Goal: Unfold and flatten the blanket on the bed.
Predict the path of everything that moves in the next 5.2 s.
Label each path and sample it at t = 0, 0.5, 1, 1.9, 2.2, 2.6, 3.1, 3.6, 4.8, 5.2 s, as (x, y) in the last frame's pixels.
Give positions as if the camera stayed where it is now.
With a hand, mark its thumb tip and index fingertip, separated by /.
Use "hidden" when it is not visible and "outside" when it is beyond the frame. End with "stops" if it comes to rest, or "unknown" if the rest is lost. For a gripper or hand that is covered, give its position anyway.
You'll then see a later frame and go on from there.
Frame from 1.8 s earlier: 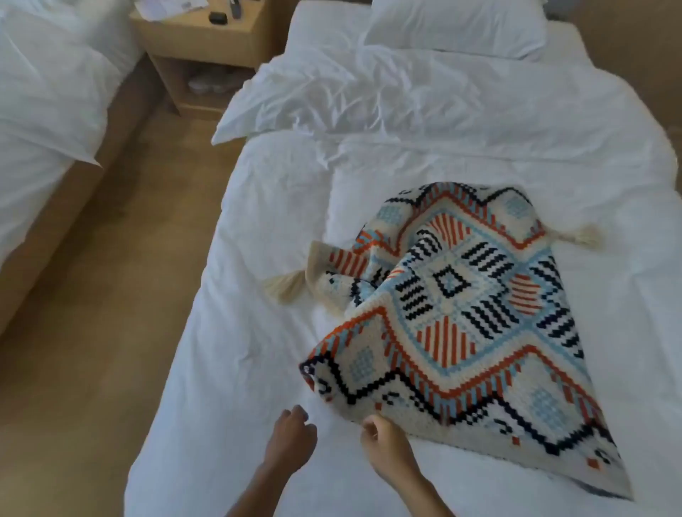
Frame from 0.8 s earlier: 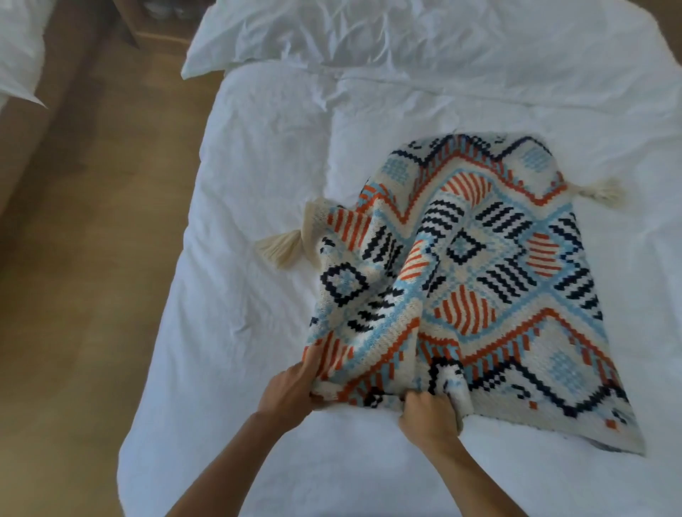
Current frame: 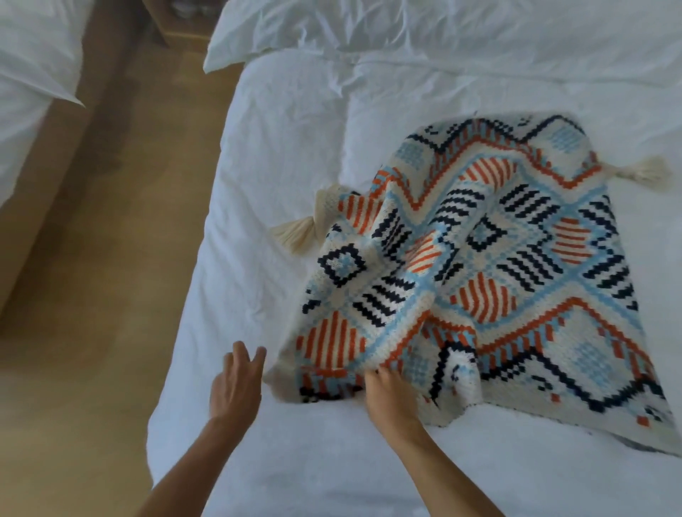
patterned knit blanket with tassels: (480, 272) (483, 273) (483, 278) (464, 275) (461, 276) (459, 282) (464, 286) (460, 261) (461, 248) (451, 239)
left hand: (246, 379)/(259, 349) (321, 375)/(333, 379) (333, 420)/(344, 376) (278, 418)/(274, 420) (283, 427)/(275, 418) (271, 425)/(260, 432) (283, 373)/(270, 368) (297, 330)/(293, 330) (333, 248)/(324, 247) (286, 202)/(280, 192)
right hand: (377, 381)/(369, 374) (361, 430)/(364, 396) (361, 369)/(361, 374) (347, 430)/(345, 397) (369, 437)/(360, 415) (363, 444)/(345, 403) (356, 397)/(337, 381) (352, 231)/(347, 222) (351, 239)/(337, 218) (325, 193)/(319, 183)

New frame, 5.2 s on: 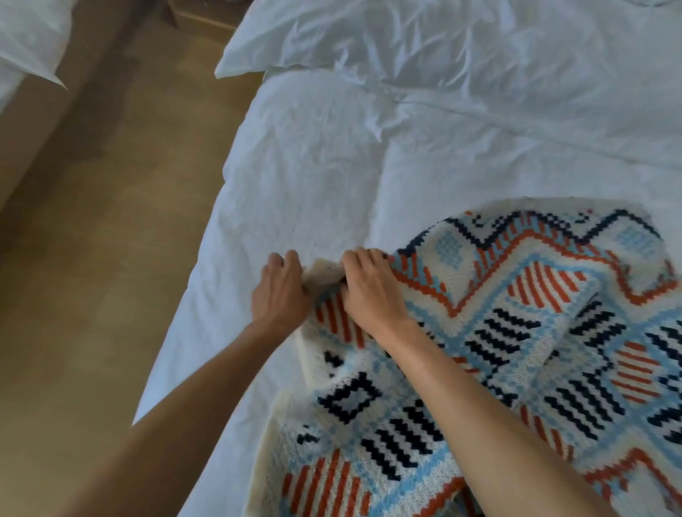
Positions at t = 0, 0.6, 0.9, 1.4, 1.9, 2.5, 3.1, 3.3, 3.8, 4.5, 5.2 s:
patterned knit blanket with tassels: (506, 368) (485, 333) (484, 323) (482, 295) (468, 315) (454, 353) (469, 376) (462, 381) (466, 399) (479, 395) (508, 408)
left hand: (299, 281)/(293, 268) (320, 273)/(310, 252) (288, 233)/(288, 239) (285, 168)/(270, 133) (289, 247)/(275, 233) (269, 325)/(263, 340) (236, 468)/(221, 458) outside outside outside outside
right hand: (352, 280)/(346, 266) (363, 254)/(345, 230) (362, 252)/(355, 235) (358, 190)/(354, 159) (344, 260)/(345, 241) (257, 471)/(251, 457) outside outside outside outside outside

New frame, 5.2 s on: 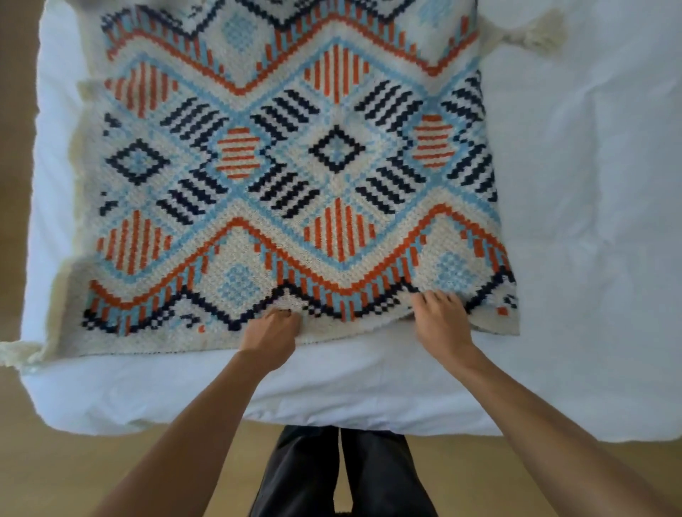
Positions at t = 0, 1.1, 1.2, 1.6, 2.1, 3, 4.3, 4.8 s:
patterned knit blanket with tassels: (293, 165) (333, 162) (332, 160) (288, 158) (269, 156) (332, 158) (390, 153) (378, 136)
left hand: (279, 326)/(294, 321) (482, 301)/(470, 276) (441, 285)/(445, 273) (322, 289)/(312, 273) (337, 266)/(336, 256) (494, 295)/(492, 284) (532, 234)/(530, 223) (497, 101)/(514, 67)
right hand: (432, 318)/(425, 314) (488, 264)/(479, 272) (487, 262)/(472, 266) (425, 282)/(399, 249) (374, 266)/(378, 252) (560, 272)/(545, 263) (590, 233)/(585, 225) (521, 137)/(515, 116)

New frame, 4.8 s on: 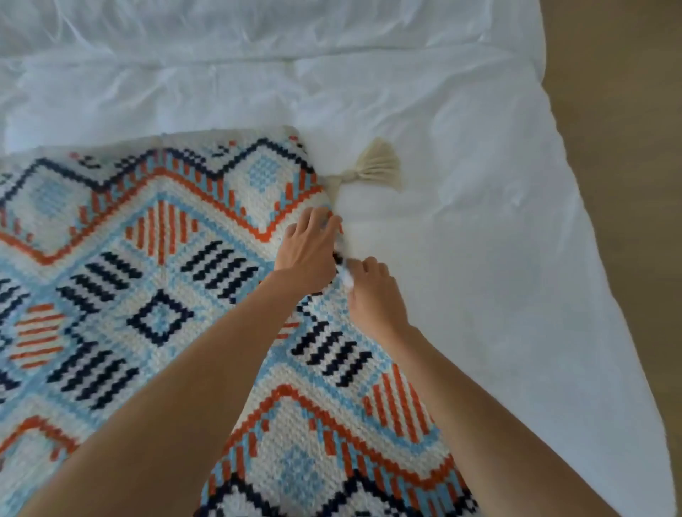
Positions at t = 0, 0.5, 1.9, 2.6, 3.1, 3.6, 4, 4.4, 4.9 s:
patterned knit blanket with tassels: (170, 320) (154, 315) (156, 278) (242, 265) (267, 277) (278, 298) (262, 332) (250, 347) (230, 348)
left hand: (324, 250)/(336, 213) (239, 301)/(241, 265) (273, 172)/(270, 164) (404, 218)/(390, 231) (416, 257)/(424, 262) (444, 302)/(436, 301) (461, 406)/(454, 410) outside/(417, 489) outside
right hand: (358, 285)/(351, 260) (303, 259)/(299, 238) (379, 162)/(377, 150) (411, 203)/(429, 197) (437, 246)/(440, 254) (457, 397)/(460, 389) (480, 474)/(494, 466) (495, 481)/(499, 479) (509, 513)/(516, 505)

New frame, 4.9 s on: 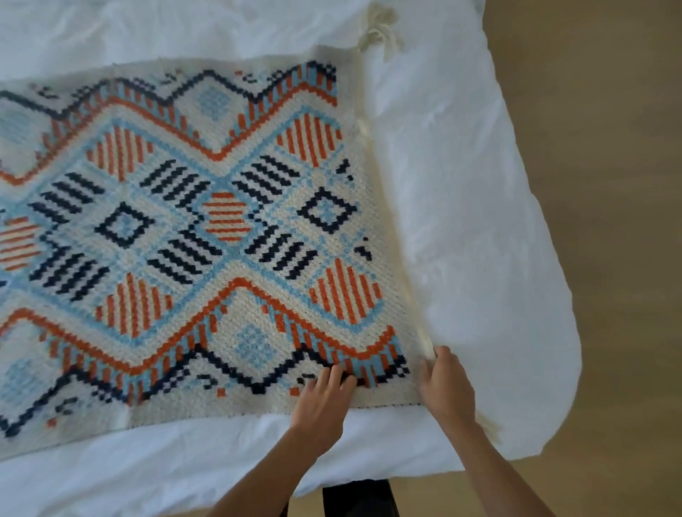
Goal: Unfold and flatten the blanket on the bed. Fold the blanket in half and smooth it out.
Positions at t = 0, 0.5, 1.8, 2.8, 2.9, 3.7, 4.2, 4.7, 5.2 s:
patterned knit blanket with tassels: (181, 235) (173, 243) (103, 255) (59, 270) (53, 270) (41, 269) (31, 270) (17, 273) (17, 273)
left hand: (330, 399)/(348, 375) (287, 418)/(305, 392) (175, 299)/(195, 269) outside outside outside outside outside outside
right hand: (425, 358)/(434, 355) (424, 344)/(435, 350) (167, 405)/(173, 398) outside outside outside outside outside outside

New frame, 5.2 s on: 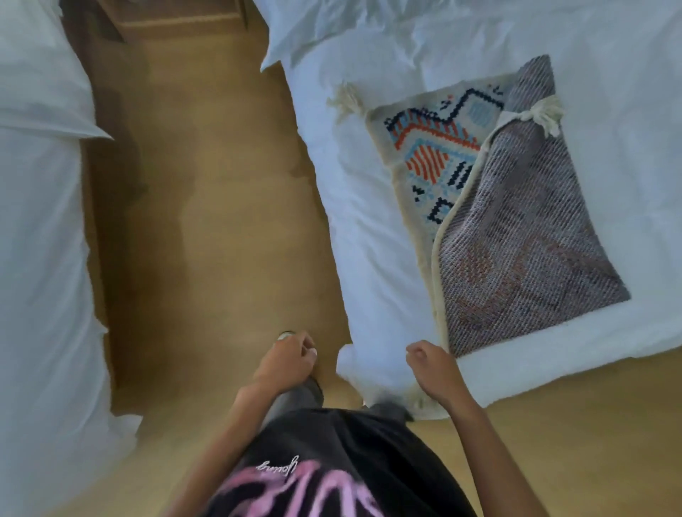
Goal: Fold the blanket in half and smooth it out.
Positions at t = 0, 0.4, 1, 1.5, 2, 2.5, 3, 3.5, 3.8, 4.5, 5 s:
patterned knit blanket with tassels: (499, 208) (499, 208) (499, 208) (499, 208) (493, 208) (495, 205) (496, 209) (496, 203) (497, 200) (495, 199) (490, 197)
left hand: (309, 347)/(314, 346) (314, 259)/(313, 262) (385, 164)/(385, 170) (445, 103)/(438, 100) (481, 131)/(500, 137) (479, 117)/(496, 117) (384, 112)/(396, 116) (374, 118)/(379, 102) (367, 99)/(377, 97) (370, 109)/(385, 117) (378, 133)/(394, 138)
right hand: (411, 352)/(404, 349) (415, 302)/(405, 304) (440, 231)/(432, 236) (448, 174)/(438, 179) (461, 182)/(467, 188) (463, 187)/(468, 188) (416, 188)/(426, 188) (408, 191)/(414, 185) (409, 194)/(411, 188) (397, 195)/(403, 186) (411, 192)/(415, 188)

